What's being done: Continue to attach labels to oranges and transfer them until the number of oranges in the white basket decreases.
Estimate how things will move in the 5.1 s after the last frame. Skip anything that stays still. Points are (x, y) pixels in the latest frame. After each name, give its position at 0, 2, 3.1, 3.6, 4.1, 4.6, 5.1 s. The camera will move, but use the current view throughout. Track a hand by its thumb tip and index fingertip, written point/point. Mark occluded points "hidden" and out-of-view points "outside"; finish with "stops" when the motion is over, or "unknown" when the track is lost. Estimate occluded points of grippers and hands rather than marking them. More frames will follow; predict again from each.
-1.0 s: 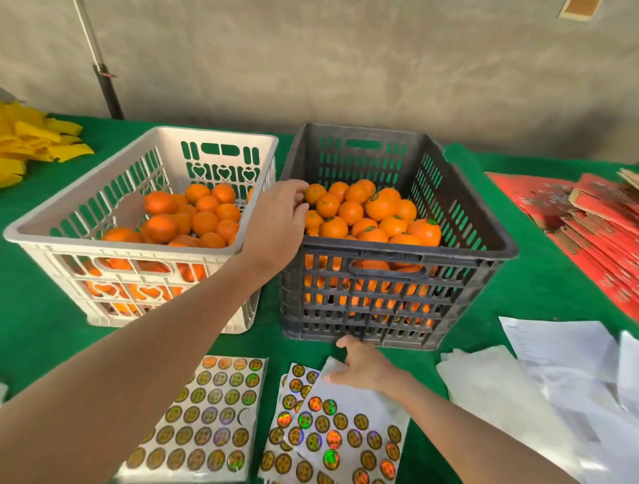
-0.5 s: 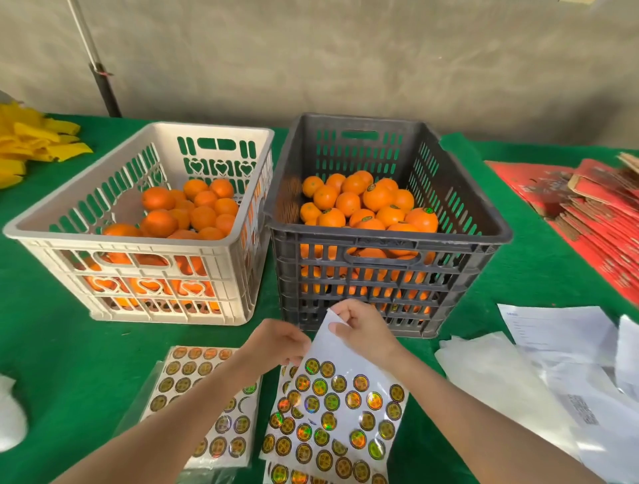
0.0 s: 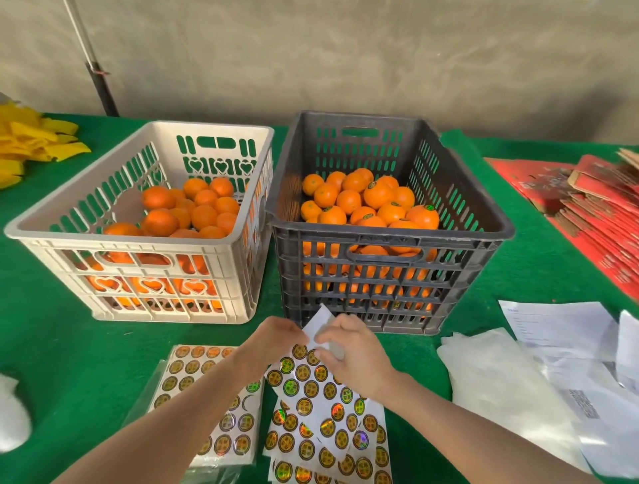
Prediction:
partly used sticker sheet: (329, 389) hidden hidden hidden (325, 357) (325, 357) (334, 413)
orange: hidden (190, 211) (194, 173) (242, 124) (351, 221) hidden hidden
round holographic sticker: hidden (206, 134) (196, 164) (256, 113) (349, 210) hidden hidden
left hand: (304, 342)/(305, 346) (195, 218)/(197, 182) (180, 144)/(202, 146) (201, 111)/(235, 114) (303, 199)/(314, 179) (308, 194)/(313, 188) (277, 246)/(273, 228)
right hand: (316, 348)/(315, 337) (205, 177)/(204, 125) (194, 160)/(198, 160) (224, 147)/(241, 88) (353, 237)/(341, 208) (327, 188)/(326, 196) (319, 356)/(305, 332)

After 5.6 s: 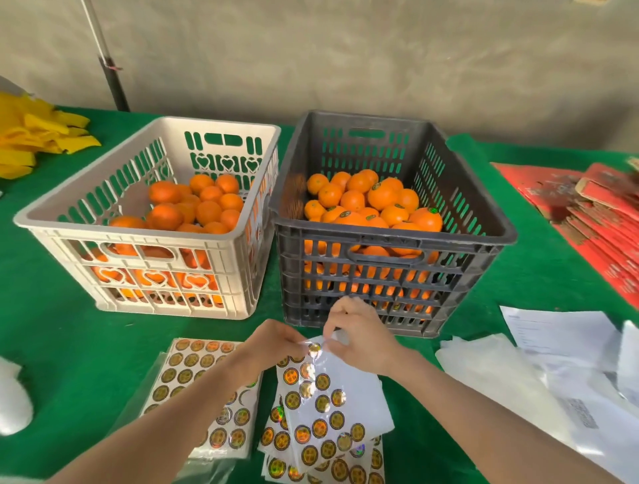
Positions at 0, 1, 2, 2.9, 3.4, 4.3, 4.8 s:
partly used sticker sheet: (332, 402) (332, 411) hidden hidden hidden (320, 409) (320, 409)
orange: (165, 218) (165, 218) (165, 211) (181, 134) (209, 158) (351, 190) hidden
round holographic sticker: (315, 349) (324, 335) (185, 164) (198, 108) (216, 150) (356, 182) hidden
left hand: (307, 349)/(312, 349) (308, 346)/(311, 339) (165, 202)/(161, 200) (181, 140)/(190, 129) (197, 152)/(220, 145) (325, 191)/(327, 171) (322, 195)/(324, 193)
right hand: (323, 340)/(323, 335) (326, 329)/(325, 333) (211, 194)/(183, 160) (187, 126)/(198, 110) (216, 146)/(213, 151) (342, 202)/(343, 171) (345, 188)/(352, 189)

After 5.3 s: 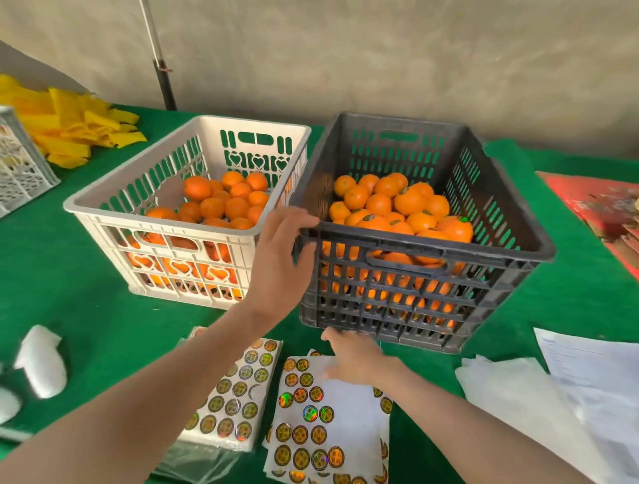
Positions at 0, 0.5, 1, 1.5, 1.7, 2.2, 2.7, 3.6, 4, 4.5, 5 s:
partly used sticker sheet: (329, 418) (342, 396) (343, 403) (336, 412) (307, 348) stops
orange: hidden hidden hidden hidden hidden hidden (170, 230) (213, 144) (230, 159) (380, 227) hidden
round holographic sticker: hidden (318, 342) (326, 347) (321, 324) (267, 258) (192, 137) (217, 143) (222, 141) (239, 157) (384, 218) hidden
left hand: (307, 243)/(314, 224) (314, 336)/(313, 334) (320, 341)/(324, 341) (317, 348)/(321, 339) (286, 273)/(289, 272) (163, 180)/(166, 180) (187, 219)/(186, 221) (206, 146)/(233, 131) (223, 157)/(255, 146) (302, 196)/(323, 187) (302, 195)/(316, 187)
right hand: (323, 371)/(324, 336) (339, 343)/(337, 333) (323, 341)/(330, 345) (327, 325)/(327, 327) (281, 257)/(275, 252) (226, 174)/(194, 133) (234, 181)/(213, 140) (223, 138)/(223, 141) (218, 162)/(237, 119) (381, 243)/(378, 223) (364, 248)/(360, 241)

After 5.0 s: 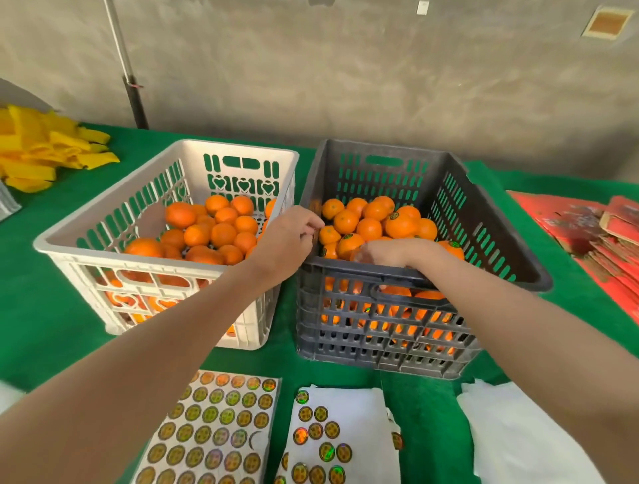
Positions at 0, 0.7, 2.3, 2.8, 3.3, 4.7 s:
orange: (205, 258) (205, 258) (205, 258) (216, 231) (228, 203) (278, 225)
round holographic sticker: hidden hidden (208, 150) (220, 173) (247, 151) (284, 217)
left hand: (303, 229)/(317, 220) (269, 362)/(281, 357) (176, 204)/(191, 195) unknown
right hand: (364, 278)/(357, 270) (326, 397)/(316, 367) (243, 197)/(217, 151) (235, 208)/(215, 163) (235, 181)/(247, 151) (281, 211)/(294, 222)

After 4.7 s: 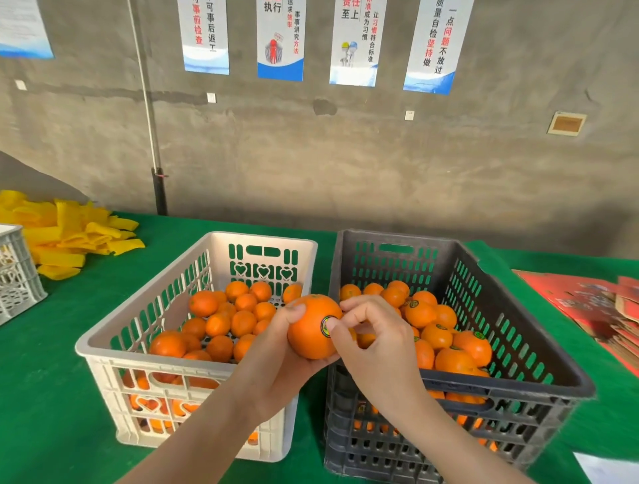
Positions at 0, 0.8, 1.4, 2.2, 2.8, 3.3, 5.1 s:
orange: (315, 326) (389, 270) (370, 309) hidden hidden hidden hidden
round holographic sticker: (329, 326) (398, 260) hidden hidden hidden hidden hidden
round holographic sticker: hidden hidden hidden outside outside outside (270, 250)
left hand: (311, 305)/(327, 295) (359, 315)/(371, 304) (361, 324)/(373, 325) (352, 431)/(357, 412) outside outside (253, 302)/(253, 270)
right hand: (327, 321)/(339, 331) (375, 289)/(395, 252) (359, 299)/(362, 275) outside outside outside (266, 283)/(266, 248)

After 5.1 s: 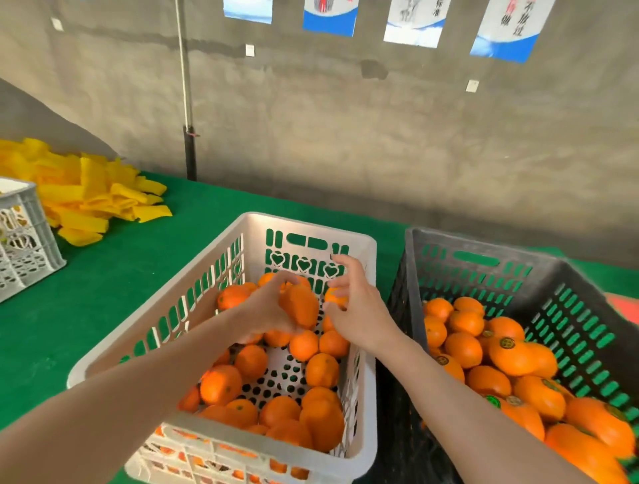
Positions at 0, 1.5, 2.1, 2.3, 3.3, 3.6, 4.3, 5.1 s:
orange: (299, 305) outside (514, 320) (473, 354) hidden hidden hidden hidden
round holographic sticker: (332, 256) outside (533, 305) hidden hidden hidden hidden hidden
left hand: (304, 327)/(305, 278) outside/(530, 434) (473, 374)/(478, 369) (477, 394)/(479, 387) (509, 453)/(493, 413) outside outside outside
right hand: (324, 302)/(328, 254) outside (500, 348)/(515, 292) (477, 383)/(466, 330) outside outside outside outside

